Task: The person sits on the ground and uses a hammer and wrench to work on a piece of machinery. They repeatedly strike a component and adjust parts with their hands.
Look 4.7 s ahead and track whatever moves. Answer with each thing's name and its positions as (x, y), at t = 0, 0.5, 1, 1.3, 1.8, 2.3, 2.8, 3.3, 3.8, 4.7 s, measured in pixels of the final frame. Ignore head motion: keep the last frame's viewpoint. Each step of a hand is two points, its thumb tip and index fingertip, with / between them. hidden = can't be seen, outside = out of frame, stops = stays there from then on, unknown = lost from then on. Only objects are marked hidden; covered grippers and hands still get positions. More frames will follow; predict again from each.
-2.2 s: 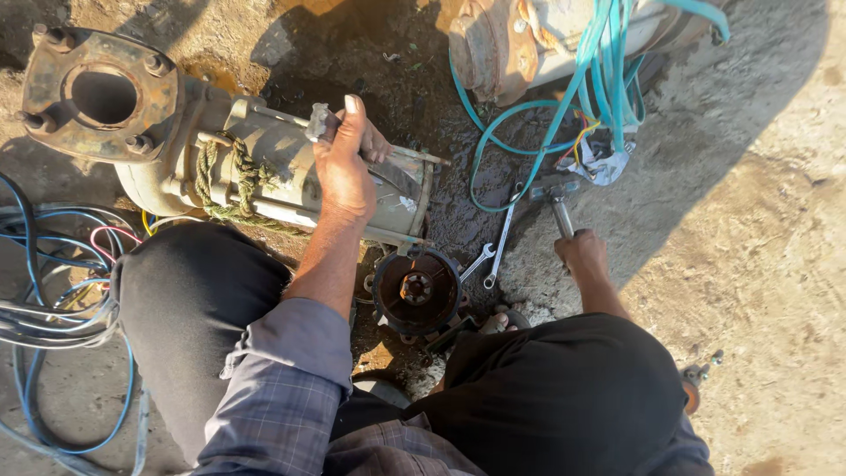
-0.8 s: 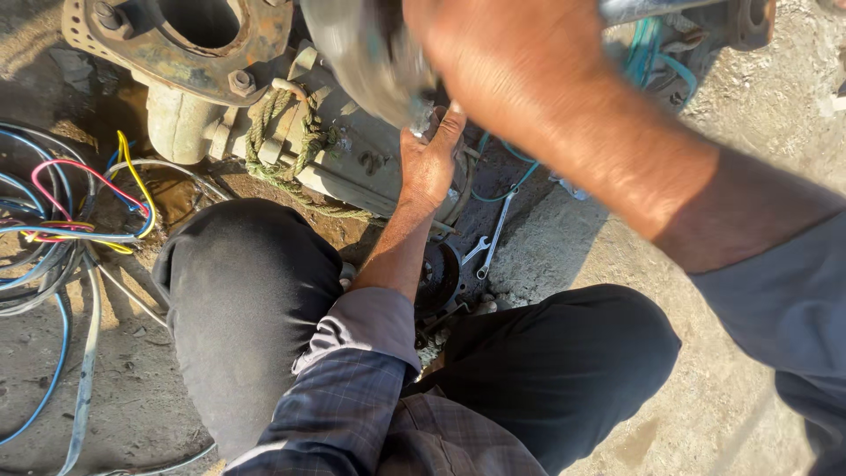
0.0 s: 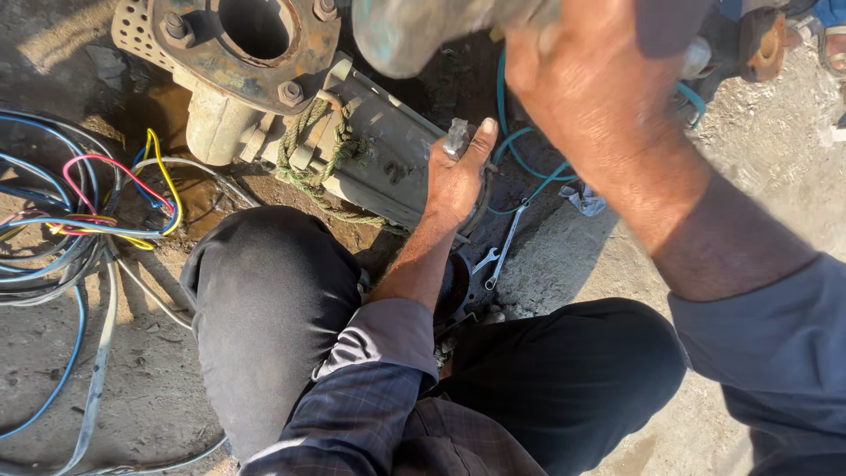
steel club hammer: (443, 26) (454, 4) (464, 42) (536, 103) (593, 181) (530, 296) (536, 309) stops
flat steel bar: (456, 139) (450, 139) (445, 142) (441, 155) (469, 250) (396, 260) (404, 272) (397, 274) (400, 279) (402, 288)
round metal pump end cover: (456, 282) (456, 282) (456, 282) (456, 282) (456, 282) (456, 282) (456, 282) (446, 292) (436, 301) (446, 315)
left hand: (488, 121)/(482, 152) (484, 122)/(483, 148) (477, 128)/(475, 136) (479, 139)/(476, 133) (472, 270)/(448, 268) (396, 271)/(376, 263) (400, 282)/(365, 245) (386, 293)/(368, 269) (400, 293)/(378, 291) (411, 315)/(392, 306)
right hand: (543, 47)/(535, 43) (547, 39)/(555, 39) (544, 38)/(538, 49) (589, 99)/(585, 81) (562, 219)/(573, 215) (511, 303)/(523, 301) (504, 317)/(519, 308) (466, 284)/(469, 266) (430, 284)/(422, 261) (439, 288)/(437, 271)

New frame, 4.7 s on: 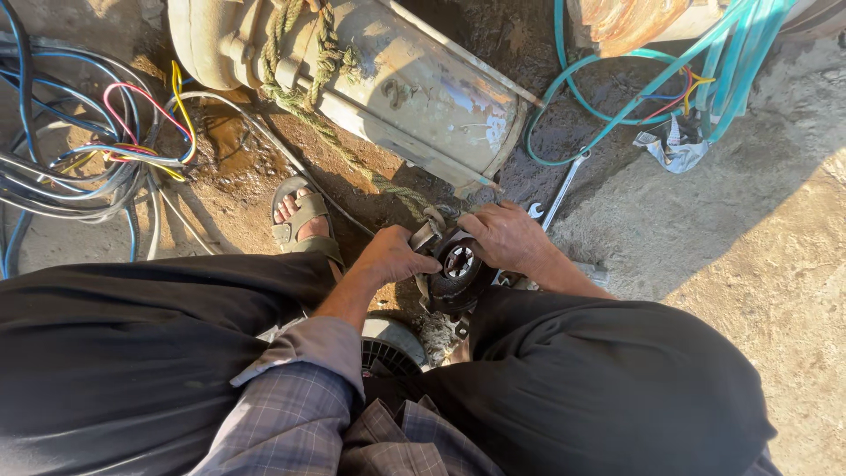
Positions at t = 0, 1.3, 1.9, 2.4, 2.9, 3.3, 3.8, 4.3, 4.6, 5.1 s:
flat steel bar: (423, 238) (441, 267) (446, 305) stops
round metal pump end cover: (457, 264) (469, 279) (473, 272) (486, 287) (472, 273) (473, 284) (476, 276) (477, 265) (470, 261) (443, 272)
long grey power cable: (271, 138) (271, 138) (326, 97) (330, 106) (338, 121) (339, 116) (322, 103) (340, 104) (343, 103) (320, 104)
left hand: (436, 270)/(419, 260) (451, 297)/(427, 272) (496, 141)/(479, 146) (449, 118)/(482, 131) (508, 115)/(500, 161) (508, 158)/(502, 203) (471, 159)/(463, 199) (515, 134)/(494, 173) (506, 137)/(486, 172) (478, 157)/(465, 201)
right hand: (470, 243)/(465, 222) (484, 259)/(488, 194) (484, 268)/(489, 220) (479, 274)/(485, 208) (477, 278)/(473, 224) (479, 274)/(476, 219) (491, 247)/(478, 230) (491, 229)/(476, 218) (493, 237)/(480, 224) (611, 156)/(632, 151)

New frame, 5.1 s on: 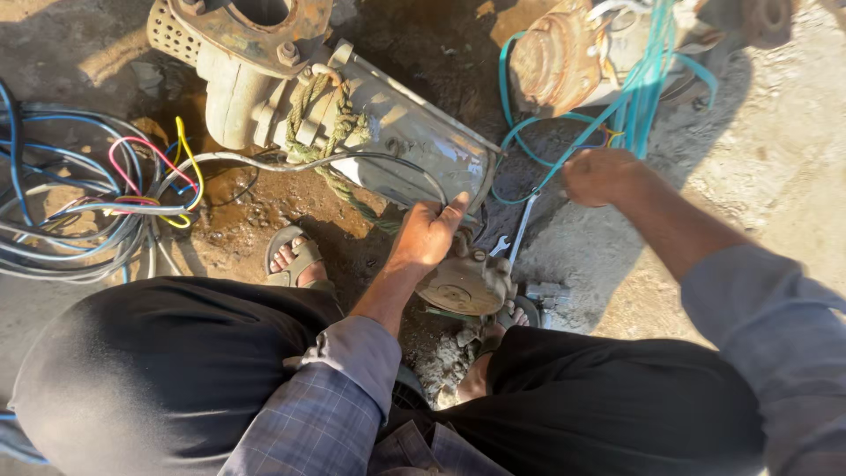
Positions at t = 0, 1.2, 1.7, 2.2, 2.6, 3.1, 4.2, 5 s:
round metal pump end cover: (465, 282) (458, 246) (454, 249) (442, 268) (441, 266) (438, 274) (445, 272) (456, 267)
long grey power cable: (324, 160) (308, 174) (304, 165) (287, 175) (292, 149) (298, 161) (297, 177) (308, 188)
left hand: (465, 197)/(454, 234) (434, 205)/(441, 231) (429, 207)/(425, 220) (438, 250)/(418, 226) (431, 219)/(423, 215) (424, 244)/(412, 228) (412, 254)/(411, 247) (430, 258)/(422, 254)
right hand: (558, 194)/(572, 189) (464, 187)/(499, 163) (494, 239)/(505, 240) (452, 241)/(447, 223) (455, 235)/(437, 220) (436, 244)/(422, 225) (428, 245)/(424, 229) (455, 251)/(436, 191)

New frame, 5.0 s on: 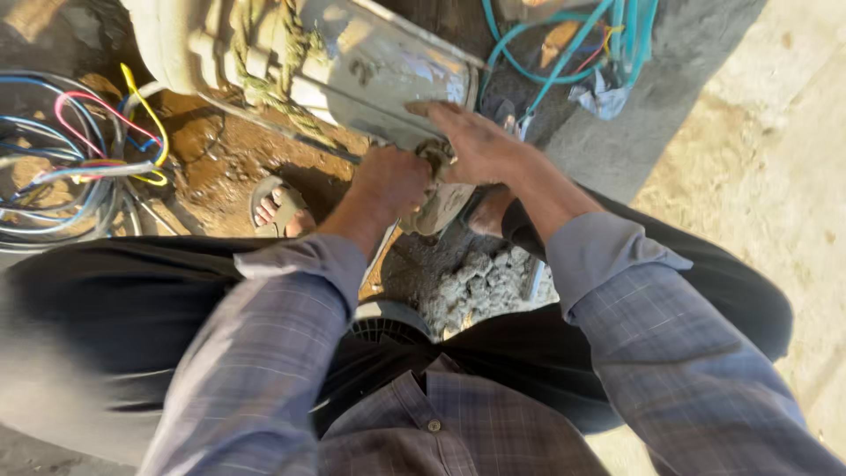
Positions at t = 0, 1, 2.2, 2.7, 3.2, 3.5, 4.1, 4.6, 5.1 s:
round metal pump end cover: (443, 198) (450, 186) (433, 188) (426, 190) (439, 182) (438, 187) (478, 182) (487, 112) (468, 103)
green knotted rope: (274, 63) (274, 63) (274, 63) (274, 63) (274, 63) (274, 63) (274, 63) (274, 63) (268, 38)
long grey power cable: (271, 126) (270, 130) (257, 135) (227, 126) (242, 147) stops
left hand: (416, 193)/(407, 190) (424, 191)/(421, 190) (422, 178)/(417, 169) (311, 125)/(287, 115) (400, 175)/(400, 139) (430, 202)/(401, 148) (459, 231)/(443, 154) (464, 162)/(438, 107) (316, 82)/(297, 83)
right hand: (440, 181)/(411, 116) (468, 151)/(452, 120) (457, 140)/(448, 124) (464, 92)/(490, 86) (491, 153)/(448, 178) (488, 154)/(436, 165) (520, 148)/(478, 143) (518, 84)/(497, 101) (508, 18)/(515, 13)

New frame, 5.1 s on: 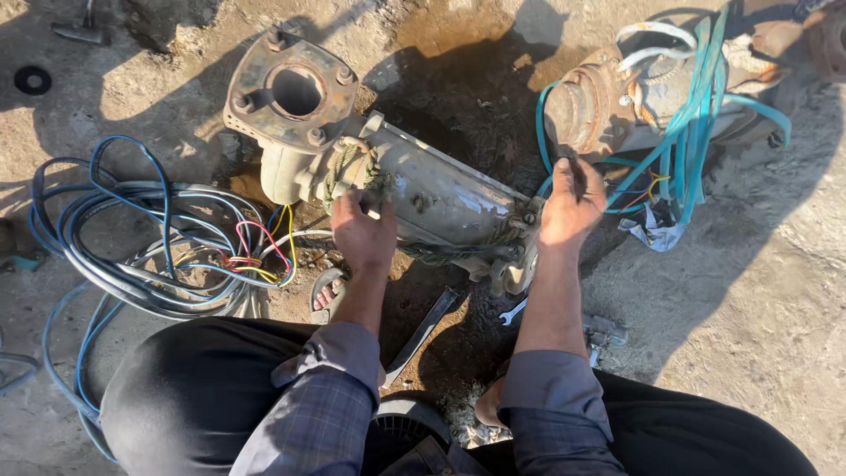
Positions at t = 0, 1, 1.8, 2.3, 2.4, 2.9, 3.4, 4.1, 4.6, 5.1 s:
green knotted rope: (357, 178) (360, 170) (389, 230) (404, 224) (402, 223) (389, 215) (404, 206) (400, 189) (420, 114) (444, 139)
left hand: (389, 203)/(375, 203) (397, 188)/(392, 175) (394, 226)/(402, 219) (426, 238)/(423, 235) (424, 235)/(421, 229) (393, 235)/(400, 212) (406, 226)/(407, 205) (392, 190)/(409, 189) (338, 82)/(366, 111) (382, 153)/(392, 161)
right hand: (560, 167)/(566, 163) (409, 163)/(414, 171) (406, 249)/(431, 263) (423, 252)/(434, 254) (427, 256)/(433, 253) (423, 213)/(420, 196) (433, 216)/(438, 197) (437, 186)/(430, 192) (485, 77)/(480, 90) (505, 133)/(499, 134)

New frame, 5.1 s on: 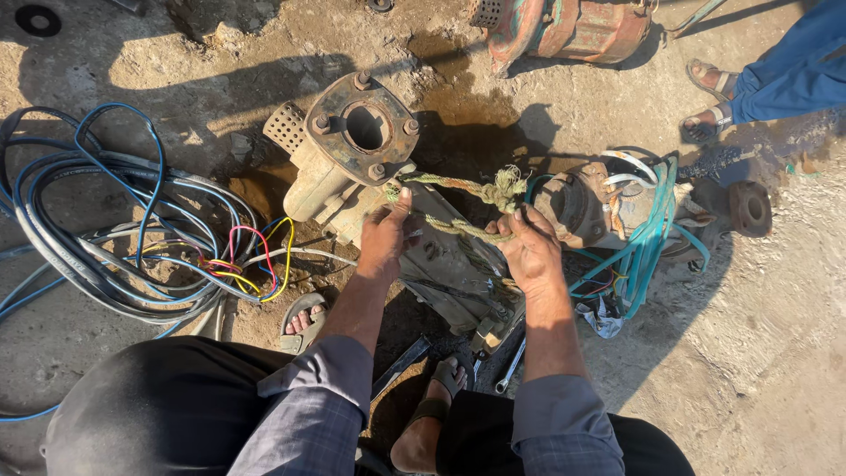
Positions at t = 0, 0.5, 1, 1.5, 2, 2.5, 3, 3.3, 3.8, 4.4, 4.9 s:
steel club hammer: (551, 400) (551, 400) (551, 400) (551, 400) (551, 400) (551, 400) (551, 400) (551, 400) (582, 270) (527, 276) (508, 286)
round metal pump end cover: (500, 327) (500, 327) (500, 327) (500, 327) (500, 327) (500, 327) (500, 327) (500, 327) (511, 316) (512, 333) (511, 339)
green knotted rope: (469, 205) (455, 236) (432, 220) (439, 223) stops
left hand: (403, 200)/(405, 209) (394, 208)/(389, 207) (437, 257)/(420, 259) (402, 200)/(398, 170) (375, 194)/(377, 188) (388, 197)/(385, 177) (398, 210)/(387, 175) (496, 297)/(482, 264) (508, 346)/(474, 319) (500, 354)/(481, 334) (500, 359)/(483, 337)
right hand: (519, 214)/(512, 212) (488, 253)/(483, 249) (469, 219)/(475, 199) (607, 304)/(608, 281) outside (762, 413)/(742, 413) (587, 405)/(589, 414) (576, 408)/(579, 414) (572, 288)/(588, 271) (552, 271)/(548, 258) (543, 282)/(533, 271)

